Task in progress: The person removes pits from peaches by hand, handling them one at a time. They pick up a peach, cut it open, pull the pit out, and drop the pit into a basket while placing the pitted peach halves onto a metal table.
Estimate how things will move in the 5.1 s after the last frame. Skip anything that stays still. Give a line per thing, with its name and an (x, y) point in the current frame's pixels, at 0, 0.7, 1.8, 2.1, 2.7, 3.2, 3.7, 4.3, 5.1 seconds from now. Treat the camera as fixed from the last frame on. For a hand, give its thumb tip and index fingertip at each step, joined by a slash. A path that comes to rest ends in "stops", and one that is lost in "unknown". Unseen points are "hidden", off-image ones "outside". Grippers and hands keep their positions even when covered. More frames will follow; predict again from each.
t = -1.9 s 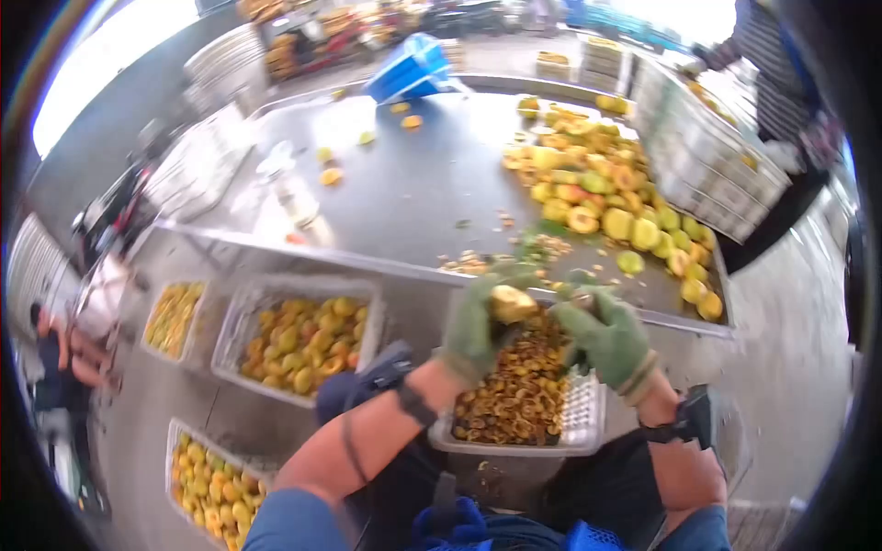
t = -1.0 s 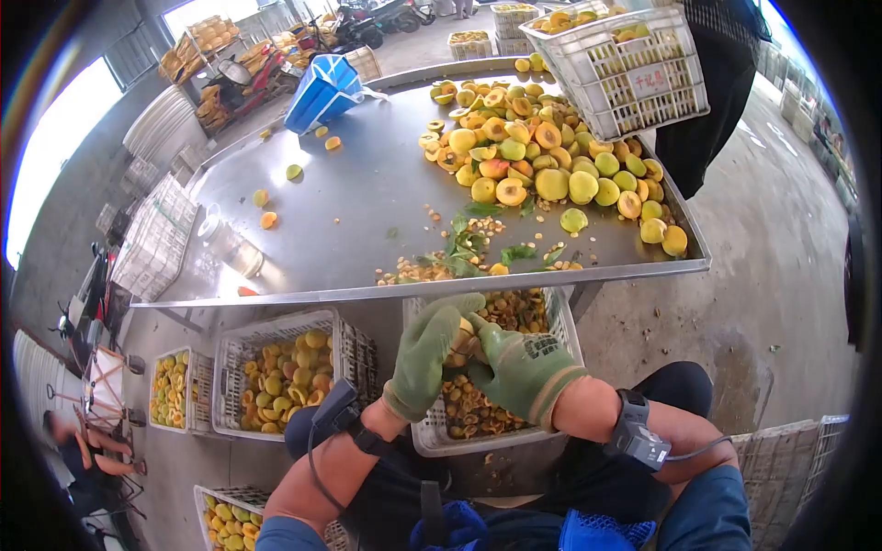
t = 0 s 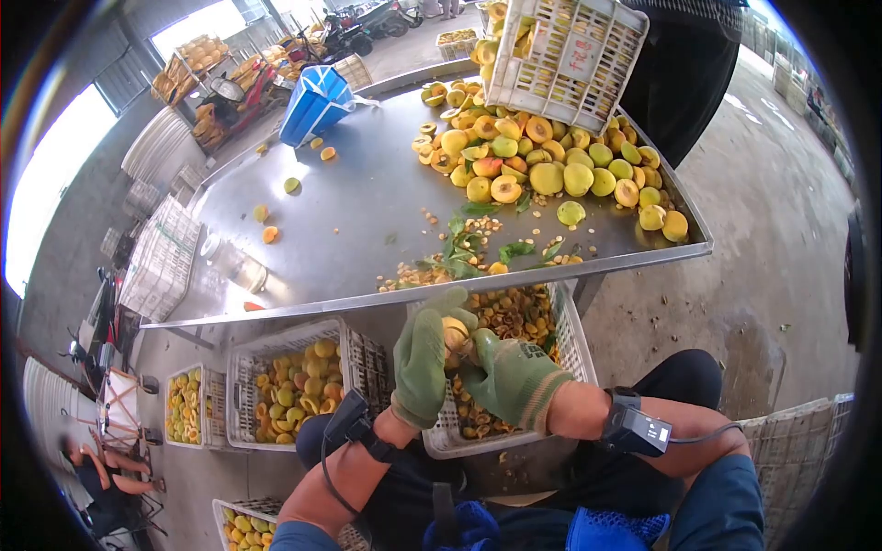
small metal pitting knife: hidden hidden hidden hidden hidden (483, 381) (477, 390) (460, 396) (476, 318)
yellow peach half: (453, 337) (456, 342) hidden hidden (481, 357) (471, 359) (470, 362) (398, 390) hidden
yellow peach half: hidden hidden hidden hidden hidden hidden (348, 287) (348, 287) (318, 260)
left hand: (429, 315)/(458, 301) (440, 326)/(459, 312) (464, 338)/(479, 320) (483, 351)/(494, 325) (475, 353)/(488, 331) (474, 360)/(490, 332) (464, 351)/(495, 331) (398, 360)/(404, 361) (339, 255)/(332, 258)
right hand: (463, 375)/(476, 355) (455, 384)/(462, 369) (476, 395)/(467, 388) (493, 406)/(483, 408) (484, 402)/(500, 414) (478, 421)/(494, 429) (471, 419)/(489, 434) (459, 422)/(473, 450) (460, 341)/(464, 359)

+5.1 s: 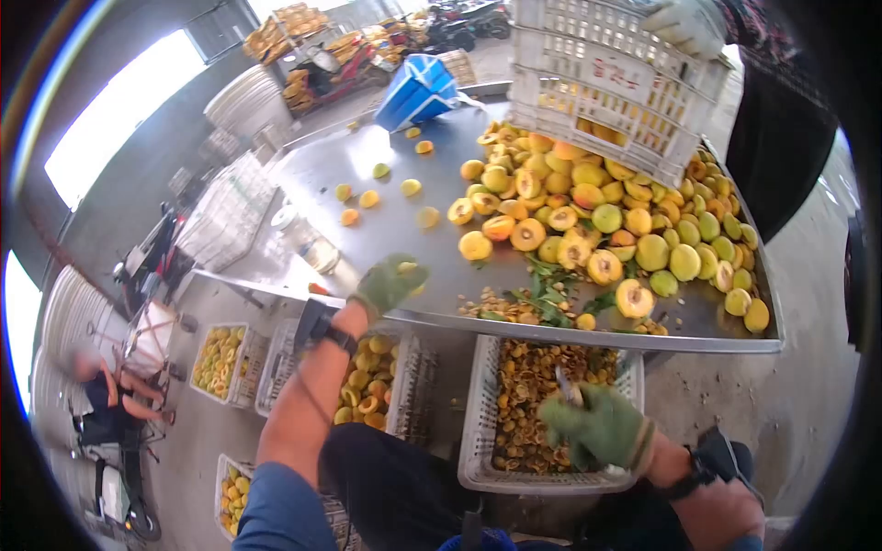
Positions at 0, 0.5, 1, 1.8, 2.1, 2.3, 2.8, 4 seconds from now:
small metal pitting knife: (566, 386) (581, 351) (594, 313) (623, 280) (585, 328) (586, 331) (579, 340) (580, 350)
yellow peach half: (411, 277) (601, 402) (600, 335) (567, 268) (591, 287) (606, 303) (631, 309) (656, 308)
left hand: (427, 268)/(418, 267) (569, 336)/(575, 340) (578, 322)/(576, 308) (522, 240)/(569, 262) (530, 262)/(576, 278) (541, 273)/(583, 291) (577, 300)/(593, 302) (573, 310)/(591, 304)
right hand: (547, 409)/(540, 421) (584, 340)/(562, 375) (569, 310)/(559, 350) (604, 283)/(612, 279) (577, 337)/(591, 331) (582, 345)/(590, 325) (572, 356)/(581, 335) (569, 373)/(564, 375)

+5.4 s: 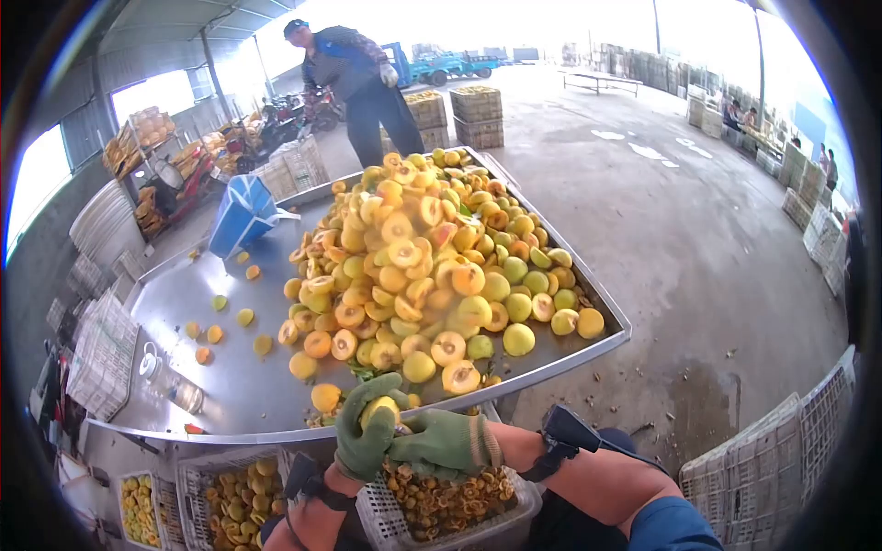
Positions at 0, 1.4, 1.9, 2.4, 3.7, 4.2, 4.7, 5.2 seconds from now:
small metal pitting knife: (402, 430) hidden (400, 454) (402, 457) hidden hidden hidden hidden
yellow peach half: (380, 415) (389, 427) (389, 436) (396, 440) (406, 430) (350, 434) hidden hidden
left hand: (385, 408)/(393, 382) (358, 424)/(391, 389) (366, 421)/(396, 408) (376, 423)/(405, 414) (390, 413)/(412, 408) (312, 399)/(369, 404) (333, 519)/(317, 514) (274, 506)/(273, 508)
right hand: (391, 452)/(398, 457) (398, 463)/(400, 489) (391, 486)/(404, 497) (394, 479)/(393, 478) (408, 465)/(407, 462) (440, 493)/(434, 451) (441, 496)/(444, 483) (414, 507)/(441, 494)

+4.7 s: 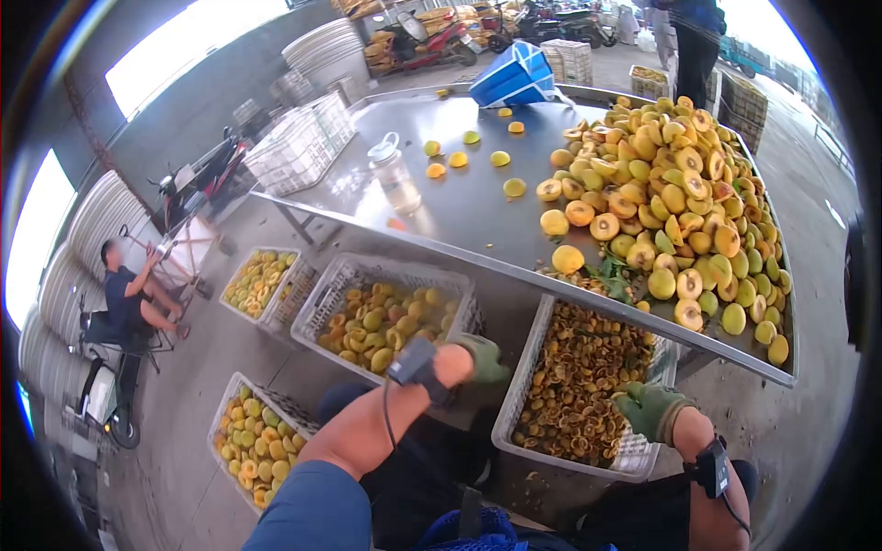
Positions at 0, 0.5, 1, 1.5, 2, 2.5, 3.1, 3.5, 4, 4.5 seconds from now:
small metal pitting knife: hidden hidden hidden hidden (656, 389) (666, 354) (677, 318) (669, 332) (651, 337) hidden
orange peach half with red blush: (568, 259) (568, 259) (568, 259) (568, 259) (568, 259) (574, 251) (634, 278) (639, 314) (636, 322) (644, 322)
left hand: (505, 371)/(485, 359) (446, 331)/(437, 332) (606, 414)/(621, 388) (646, 387)/(645, 388) (615, 328)/(617, 317) (593, 263)/(585, 245) (628, 257)/(657, 269) (655, 290)/(664, 301) (647, 311)/(653, 308) (655, 298)/(658, 300)
right hand: (620, 406)/(624, 397) (603, 400)/(623, 404) (618, 411)/(629, 407) (633, 419)/(639, 404) (652, 403)/(656, 396) (657, 364)/(663, 357) (671, 329)/(659, 327) (660, 340)/(669, 315) (648, 346)/(658, 331) (638, 359)/(648, 335)

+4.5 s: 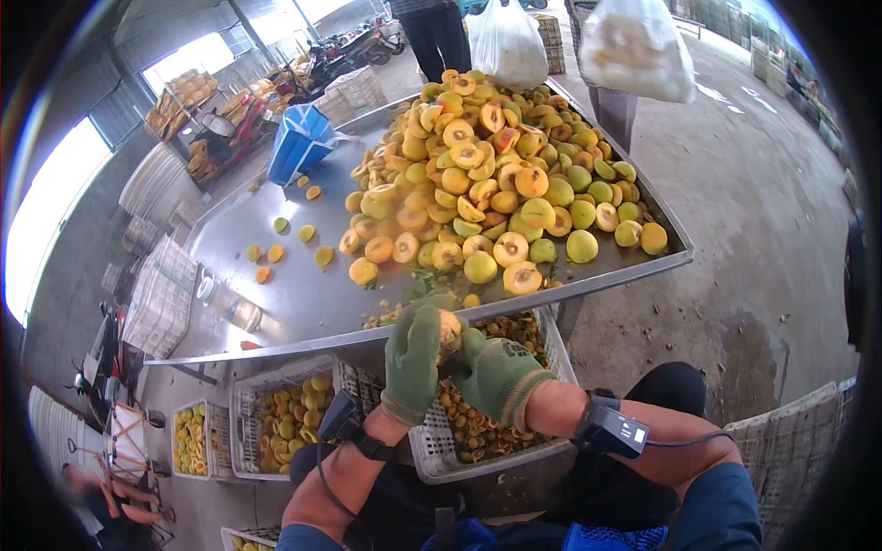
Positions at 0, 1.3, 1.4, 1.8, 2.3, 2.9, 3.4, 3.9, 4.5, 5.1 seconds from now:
small metal pitting knife: hidden hidden hidden (460, 365) (462, 359) hidden hidden (470, 366) (476, 375) (475, 370)
orange peach half with red blush: (446, 332) (443, 337) (444, 338) (443, 340) (438, 342) (450, 340) (457, 340) (457, 337) (452, 351) (458, 350)
left hand: (426, 315)/(443, 307) (417, 325)/(438, 314) (418, 328)/(437, 312) (423, 335)/(435, 313) (435, 347)/(433, 311) (431, 326)/(450, 311) (443, 328)/(454, 313) (444, 331)/(457, 310) (458, 361)/(457, 326) (450, 348)/(459, 317)
right hand: (455, 371)/(457, 341) (452, 380)/(451, 361) (455, 380)/(451, 367) (462, 384)/(459, 375) (462, 394)/(463, 401) (461, 381)/(464, 371) (467, 394)/(462, 389) (469, 393)/(466, 398) (475, 404)/(477, 419) (472, 405)/(476, 414)

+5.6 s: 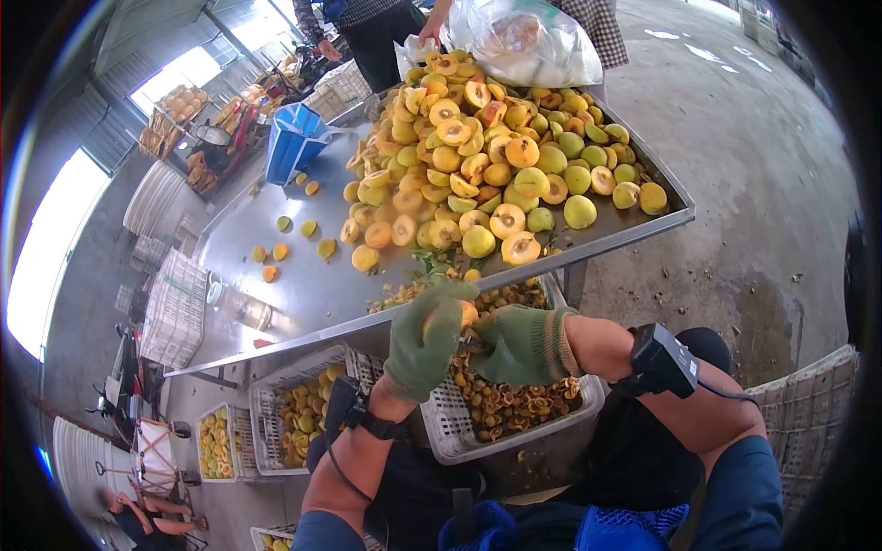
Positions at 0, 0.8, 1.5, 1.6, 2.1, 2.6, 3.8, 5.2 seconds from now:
small metal pitting knife: (471, 340) (475, 340) (461, 351) (455, 349) hidden hidden (474, 224) (458, 264)
orange peach half with red blush: (464, 318) (463, 317) (451, 318) (444, 315) (409, 308) hidden hidden hidden
yellow peach half: (445, 234) (445, 234) (445, 234) (445, 234) (445, 234) (445, 234) (455, 227) (440, 262)
left hand: (452, 307)/(465, 291) (454, 304)/(470, 297) (435, 312)/(450, 284) (415, 306)/(443, 275) (394, 296)/(408, 274) (383, 386)/(374, 389) (435, 223)/(438, 220) (435, 247)/(439, 234)
right hand: (479, 365)/(483, 359) (472, 368)/(475, 365) (458, 378)/(462, 403) (453, 377)/(453, 401) (461, 350)/(464, 380) (484, 348)/(511, 367) (455, 239)/(469, 252) (455, 280)/(464, 265)

